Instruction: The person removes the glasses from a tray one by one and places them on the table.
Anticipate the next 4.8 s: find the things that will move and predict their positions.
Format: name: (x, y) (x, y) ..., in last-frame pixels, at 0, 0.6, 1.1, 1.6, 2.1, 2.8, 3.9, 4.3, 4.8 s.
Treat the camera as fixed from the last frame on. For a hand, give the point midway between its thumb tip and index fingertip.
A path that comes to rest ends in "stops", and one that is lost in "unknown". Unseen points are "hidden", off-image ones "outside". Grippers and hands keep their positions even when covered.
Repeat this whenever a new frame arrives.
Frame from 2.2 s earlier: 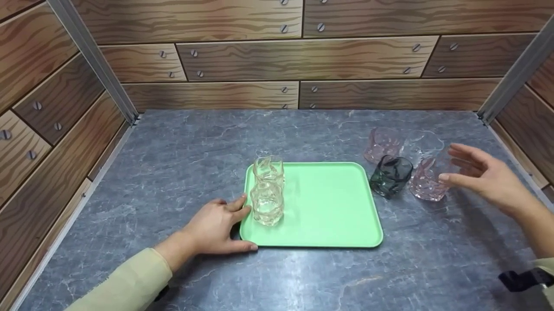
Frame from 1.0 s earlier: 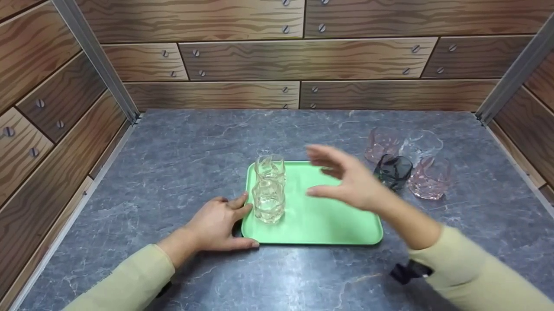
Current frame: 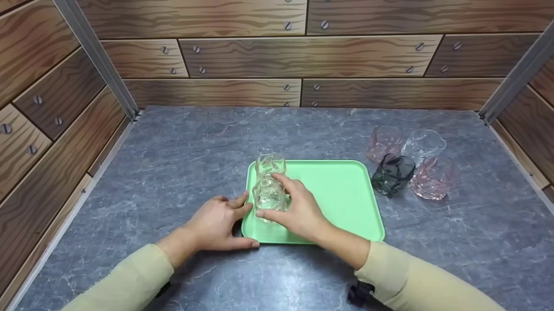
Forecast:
clear pale pink glass: (270, 200) (276, 204) (289, 206) (311, 204) (358, 191) (403, 197) (404, 209) stops
right hand: (273, 195) (280, 199) (292, 206) (314, 200) (360, 189) (402, 193) (404, 204) stops

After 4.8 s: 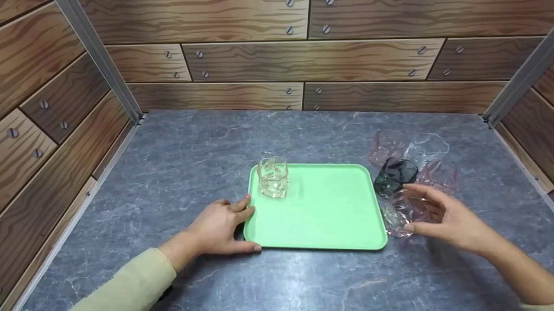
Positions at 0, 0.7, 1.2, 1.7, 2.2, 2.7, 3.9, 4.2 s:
clear pale pink glass: (274, 177) (274, 177) (274, 177) (274, 177) (273, 177) (275, 181) (327, 178) (375, 170)
right hand: (408, 208) (388, 182) (307, 172) (284, 164) (278, 171) (278, 175) (329, 173) (375, 164)

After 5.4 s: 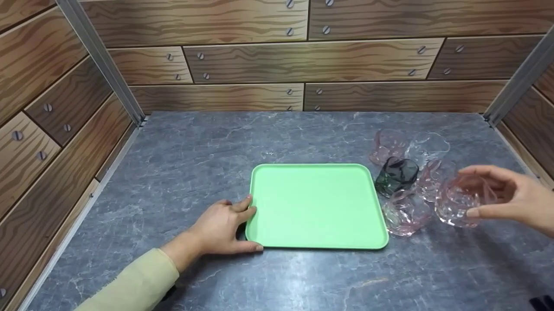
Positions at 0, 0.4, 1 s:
clear pale pink glass: (463, 201) (454, 210) (448, 216)
right hand: (466, 195) (457, 206) (449, 210)

